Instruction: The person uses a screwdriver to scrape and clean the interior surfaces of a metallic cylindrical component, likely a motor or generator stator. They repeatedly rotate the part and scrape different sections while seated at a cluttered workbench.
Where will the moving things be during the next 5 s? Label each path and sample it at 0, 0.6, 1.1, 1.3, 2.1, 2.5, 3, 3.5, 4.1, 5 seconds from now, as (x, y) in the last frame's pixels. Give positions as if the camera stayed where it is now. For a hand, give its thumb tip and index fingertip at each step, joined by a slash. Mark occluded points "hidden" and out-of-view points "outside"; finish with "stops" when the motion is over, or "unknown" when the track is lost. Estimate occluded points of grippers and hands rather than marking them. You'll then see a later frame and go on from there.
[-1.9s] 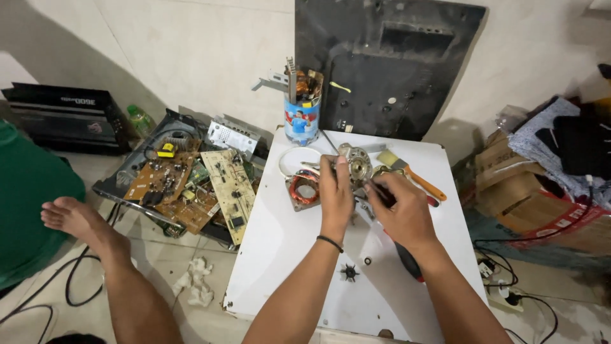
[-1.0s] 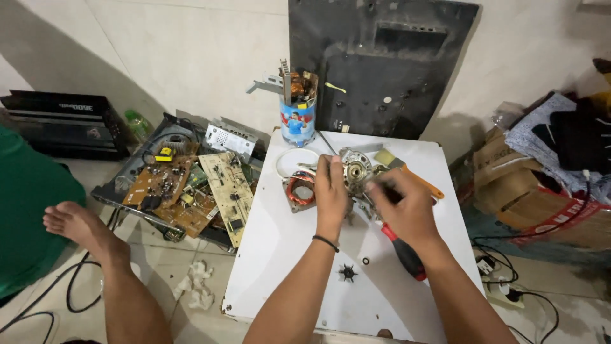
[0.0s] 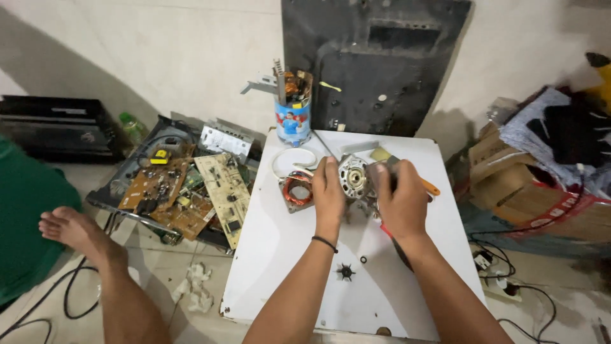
round metal motor end housing: (353, 178) (356, 177) (357, 174) (354, 169) (357, 170) (357, 175) (350, 169) (358, 169) (375, 156) (369, 166)
folded piece of dark sandpaper: (384, 175) (387, 173) (379, 183) (373, 189) (375, 184) (382, 181) (373, 190) (386, 176) (408, 162) (400, 165)
left hand: (335, 151)/(332, 153) (336, 153)/(333, 152) (338, 159)/(345, 162) (336, 155)/(344, 161) (346, 158)/(351, 166) (337, 155)/(340, 152) (326, 154)/(336, 157) (337, 154)/(337, 151) (339, 156)/(348, 149) (365, 171)/(349, 149)
right hand: (377, 168)/(387, 177) (384, 167)/(391, 172) (365, 180)/(374, 179) (358, 183)/(365, 184) (364, 180)/(368, 185) (369, 179)/(376, 177) (359, 186)/(365, 184) (374, 172)/(380, 168) (395, 156)/(395, 174) (378, 166)/(387, 181)

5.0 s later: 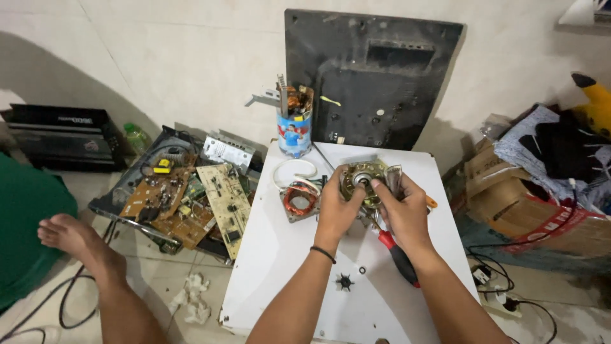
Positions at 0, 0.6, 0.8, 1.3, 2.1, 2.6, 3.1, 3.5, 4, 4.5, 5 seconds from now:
left hand: (361, 186)/(344, 166) (361, 186)/(348, 166) (360, 186)/(347, 165) (352, 184)/(340, 165) (365, 195)/(354, 168) (360, 194)/(354, 167) (351, 192)/(342, 166) (358, 193)/(353, 166) (349, 189)/(339, 169) stops
right hand: (373, 181)/(382, 196) (370, 187)/(383, 199) (369, 188)/(383, 198) (393, 170)/(385, 184) (388, 174)/(383, 190) (386, 179)/(384, 195) (385, 177)/(382, 194) (386, 180)/(382, 195) stops

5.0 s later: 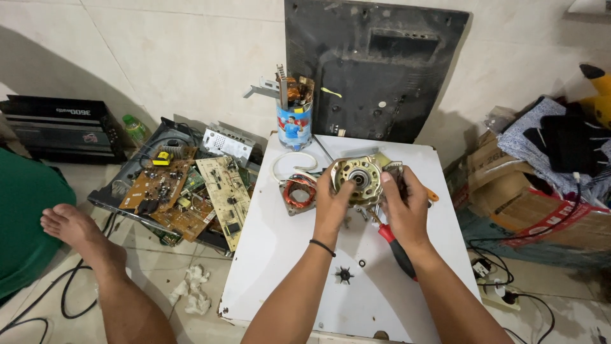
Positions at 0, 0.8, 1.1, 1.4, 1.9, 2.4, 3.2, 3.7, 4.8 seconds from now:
round metal motor end housing: (357, 180) (360, 179) (358, 178) (351, 171) (365, 174) (363, 176) (349, 168) (351, 171) (358, 170)
folded piece of dark sandpaper: (394, 176) (396, 175) (395, 175) (394, 171) (380, 173) (380, 180) (382, 182) (387, 177) (378, 190)
left hand: (354, 180)/(338, 163) (365, 174)/(360, 170) (361, 171)/(358, 165) (351, 163)/(337, 156) (366, 177)/(361, 156) (364, 177)/(361, 161) (358, 171)/(330, 151) (356, 174)/(337, 154) (354, 172)/(351, 152)
right hand: (386, 175)/(383, 189) (387, 173)/(384, 189) (393, 174)/(386, 185) (395, 170)/(390, 164) (380, 173)/(380, 172) (376, 179)/(378, 180) (372, 182)/(378, 183) (383, 174)/(390, 174) (365, 185)/(367, 185)

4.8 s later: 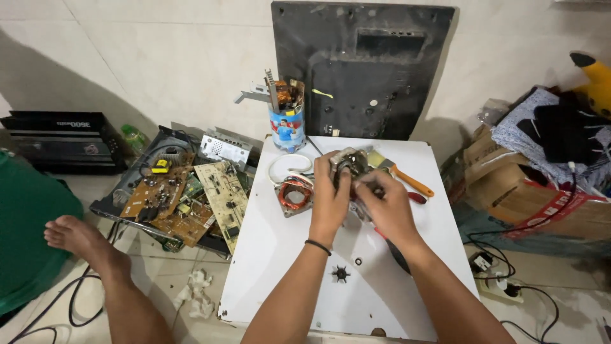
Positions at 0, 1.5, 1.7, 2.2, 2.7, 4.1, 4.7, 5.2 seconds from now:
round metal motor end housing: (349, 167) (346, 176) (342, 175) (361, 184) (348, 183) (345, 188) (337, 189) (333, 185)
folded piece of dark sandpaper: (370, 186) (365, 192) (361, 196) (377, 199) (366, 191) (351, 191) (344, 180) (347, 203)
left hand: (345, 169)/(341, 150) (347, 168)/(356, 150) (333, 165)/(351, 148) (366, 185)/(368, 159) (336, 170)/(357, 156) (332, 164)/(356, 165) (328, 160)/(336, 156) (326, 168)/(344, 161)
right hand: (357, 182)/(359, 182) (355, 195)/(359, 207) (356, 184)/(357, 190) (374, 177)/(372, 185) (357, 185)/(350, 176) (343, 200)/(331, 191) (350, 188)/(342, 174) (341, 203)/(341, 212)

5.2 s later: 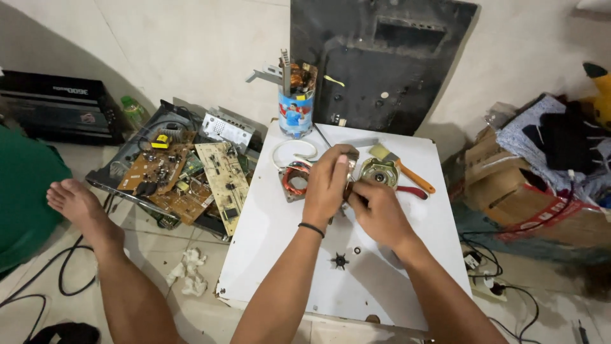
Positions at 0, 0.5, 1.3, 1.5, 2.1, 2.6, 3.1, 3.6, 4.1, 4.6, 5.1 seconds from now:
folded piece of dark sandpaper: (355, 195) (372, 179) (364, 187) (362, 188) (356, 170) (359, 195) (366, 177) (364, 183) (353, 183) (375, 167) (387, 169)
left hand: (339, 158)/(357, 153) (337, 156)/(358, 148) (341, 155)/(363, 152) (340, 156)/(363, 156) (335, 146)/(349, 141) (347, 161)/(359, 153) (326, 155)/(351, 147) (348, 162)/(362, 151) (339, 139)/(340, 140) (321, 142)/(325, 144) (311, 139)/(318, 142)
right hand: (349, 195)/(348, 203) (373, 166)/(369, 175) (354, 185)/(347, 173) (355, 188)/(347, 175) (358, 180)/(350, 165) (351, 191)/(350, 206) (368, 169)/(362, 165) (366, 169)/(359, 173) (354, 187)/(351, 182) (365, 172)/(378, 159) (390, 168)/(391, 159)

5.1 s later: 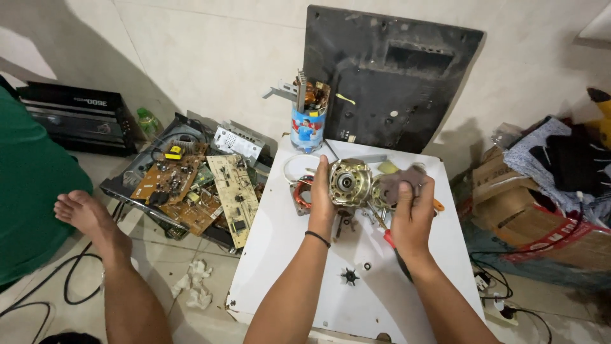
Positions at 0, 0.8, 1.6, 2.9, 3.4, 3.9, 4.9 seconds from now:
round metal motor end housing: (349, 183) (358, 184) (360, 182) (351, 182) (356, 185) (365, 189) (358, 189)
folded piece of dark sandpaper: (400, 184) (377, 189) (366, 194) (396, 184) (373, 184) (380, 196) (365, 206)
left hand: (326, 152)/(331, 155) (343, 157)/(364, 157) (344, 162)/(366, 158) (332, 164)/(340, 162) (340, 166)/(348, 165) (346, 166)/(368, 169) (341, 170)/(363, 167)
right hand: (402, 184)/(404, 175) (367, 192)/(371, 180) (369, 200)/(363, 194) (388, 182)/(386, 178) (376, 191)/(373, 178) (372, 202)/(368, 191) (364, 211)/(358, 205)

